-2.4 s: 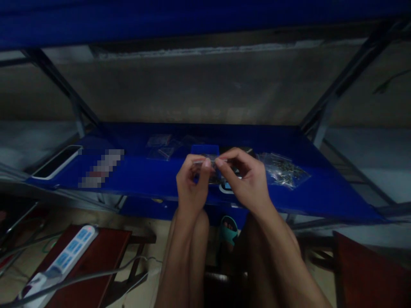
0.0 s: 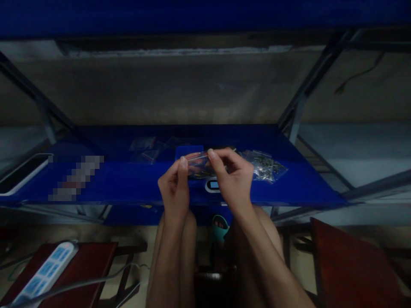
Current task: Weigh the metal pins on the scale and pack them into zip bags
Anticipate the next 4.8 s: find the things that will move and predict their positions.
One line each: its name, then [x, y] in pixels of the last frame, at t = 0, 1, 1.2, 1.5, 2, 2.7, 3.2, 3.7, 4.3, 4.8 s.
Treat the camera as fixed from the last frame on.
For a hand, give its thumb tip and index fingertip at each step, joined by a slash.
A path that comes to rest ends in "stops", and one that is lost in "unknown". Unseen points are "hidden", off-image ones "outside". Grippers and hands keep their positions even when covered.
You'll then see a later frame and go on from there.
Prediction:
clear zip bag filled with metal pins: [199, 166] [194, 153] [197, 150] [198, 154] [200, 150] [266, 159] [265, 163] stops
small blue plastic tray: [190, 157] [190, 157] [190, 157] [190, 157] [190, 157] [190, 157] [186, 163] [178, 156] [184, 160] [186, 160]
left hand: [185, 157]/[198, 157] [186, 157]/[194, 166] [193, 159]/[195, 175] [193, 159]/[194, 177] [197, 161]/[197, 170] [141, 166]/[148, 167] [175, 171]/[171, 182] [170, 166]/[168, 179] [172, 165]/[168, 179] [174, 166]/[170, 180]
right hand: [207, 152]/[205, 159] [201, 158]/[206, 163] [203, 156]/[207, 160] [198, 161]/[201, 160] [204, 158]/[206, 157] [272, 155]/[276, 148] [189, 172]/[184, 160] [180, 171]/[179, 164] [187, 178]/[178, 181] [184, 168]/[177, 167]

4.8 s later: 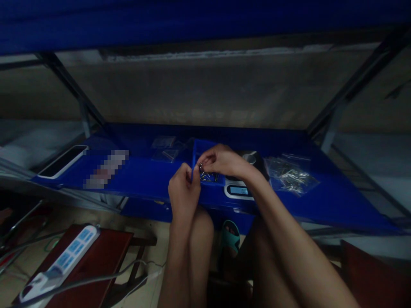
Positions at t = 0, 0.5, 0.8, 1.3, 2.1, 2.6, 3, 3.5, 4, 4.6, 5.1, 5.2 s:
bunch of metal pins: [202, 169] [204, 161] [206, 159] [206, 159] [206, 161] [203, 162] [203, 161] [207, 159] [209, 160] [249, 159] hidden hidden
left hand: [196, 167]/[191, 180] [194, 170]/[190, 183] [194, 166]/[189, 165] [208, 165]/[204, 152] [203, 164]/[204, 160] [201, 164]/[201, 163] [199, 162]/[198, 161] [202, 159]/[200, 157] [208, 159]/[205, 167] [189, 161]/[193, 166] [192, 174]/[189, 176] [190, 172]/[187, 174]
right hand: [204, 170]/[197, 168] [205, 160]/[200, 157] [206, 158]/[202, 154] [205, 155]/[205, 151] [204, 160]/[203, 157] [204, 159]/[203, 160] [201, 158]/[203, 159] [209, 157]/[208, 157] [211, 156]/[209, 154] [258, 154]/[250, 152] [206, 166]/[203, 165] [199, 169]/[196, 168]

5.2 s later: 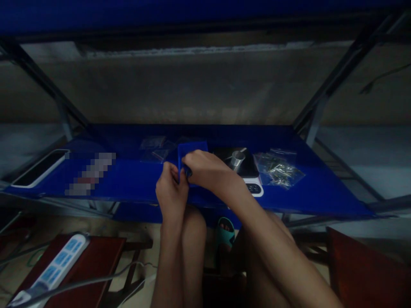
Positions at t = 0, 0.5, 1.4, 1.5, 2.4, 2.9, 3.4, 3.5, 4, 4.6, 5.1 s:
small blue plastic tray: [193, 160] [192, 158] [200, 165] stops
bunch of metal pins: hidden hidden [200, 159] [204, 156] [234, 152] [236, 156] hidden hidden hidden hidden hidden
left hand: [181, 172]/[178, 174] [181, 165]/[177, 170] [187, 170]/[183, 174] [187, 170]/[183, 175] [186, 169]/[183, 175] [187, 169]/[183, 174] [187, 169]/[184, 174] [187, 169]/[184, 173] [180, 166]/[178, 169] [188, 164]/[188, 163] [199, 166]/[200, 171]
right hand: [190, 169]/[186, 167] [191, 165]/[189, 168] [199, 161]/[194, 159] [205, 156]/[202, 153] [239, 154]/[234, 149] [245, 153]/[239, 148] [244, 140]/[237, 139] [221, 150]/[214, 148] [198, 172]/[195, 177] [202, 157]/[199, 156] [198, 156]/[201, 154]

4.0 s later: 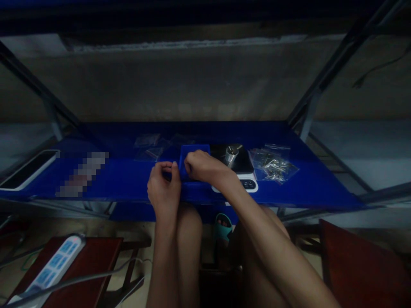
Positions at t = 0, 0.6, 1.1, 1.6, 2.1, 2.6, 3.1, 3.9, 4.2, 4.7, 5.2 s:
few metal pins: hidden [193, 161] [194, 159] [191, 159] [235, 148] [235, 149] hidden hidden hidden hidden hidden
left hand: [174, 163]/[172, 167] [181, 161]/[181, 160] [193, 164]/[194, 168] [187, 162]/[192, 174] [172, 161]/[179, 166] [172, 161]/[177, 165] [167, 160]/[170, 161] [167, 160]/[174, 164] stops
right hand: [193, 170]/[189, 174] [196, 154]/[193, 153] [192, 153]/[194, 151] [190, 153]/[193, 152] [243, 145]/[237, 145] [244, 137]/[239, 139] [189, 172]/[186, 165] [238, 141]/[233, 136] [240, 142]/[236, 136] [232, 142]/[239, 151] [231, 142]/[236, 150]

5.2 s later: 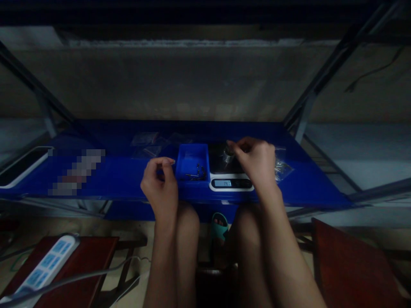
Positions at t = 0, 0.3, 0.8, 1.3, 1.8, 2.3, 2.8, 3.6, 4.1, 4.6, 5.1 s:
empty clear zip bag: hidden hidden hidden hidden hidden hidden [149, 151] [131, 137] [195, 145] [200, 153] [193, 156]
left hand: [166, 160]/[173, 163] [166, 160]/[171, 162] [164, 160]/[171, 163] [164, 160]/[171, 163] [164, 160]/[171, 163] [165, 160]/[172, 163] [148, 160]/[147, 157] [126, 146]/[127, 145] [188, 145]/[188, 151] [203, 159]/[198, 157] [195, 154]/[192, 164]
right hand: [230, 141]/[234, 150] [199, 157]/[199, 155] [192, 169]/[189, 170] [240, 145]/[237, 143] [240, 147]/[237, 146] [238, 146]/[235, 148] [234, 137]/[230, 142] [235, 138]/[231, 142] [201, 148]/[205, 165] [209, 147]/[211, 167] [206, 151]/[211, 156]

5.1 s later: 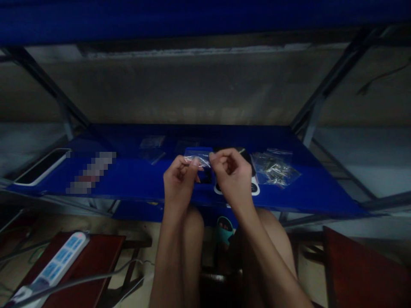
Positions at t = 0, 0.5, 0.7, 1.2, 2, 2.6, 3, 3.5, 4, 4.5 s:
empty clear zip bag: [198, 159] [196, 165] [201, 162] [220, 143] [214, 170] [186, 162] [183, 162] [181, 163] [184, 161] [177, 159]
left hand: [201, 157]/[197, 167] [197, 162]/[190, 170] [200, 164]/[196, 170] [212, 168]/[207, 167] [227, 181]/[217, 154] [200, 165]/[182, 147] [196, 164]/[179, 149] [195, 164]/[178, 150] [198, 165]/[178, 148] [191, 164]/[171, 145]
right hand: [211, 154]/[216, 160] [200, 164]/[198, 173] [209, 158]/[206, 165] [231, 151]/[230, 151] [215, 163]/[223, 170] [239, 152]/[240, 152] [233, 150]/[232, 150] [237, 147]/[236, 148] [249, 147]/[247, 142] [297, 149]/[294, 137]

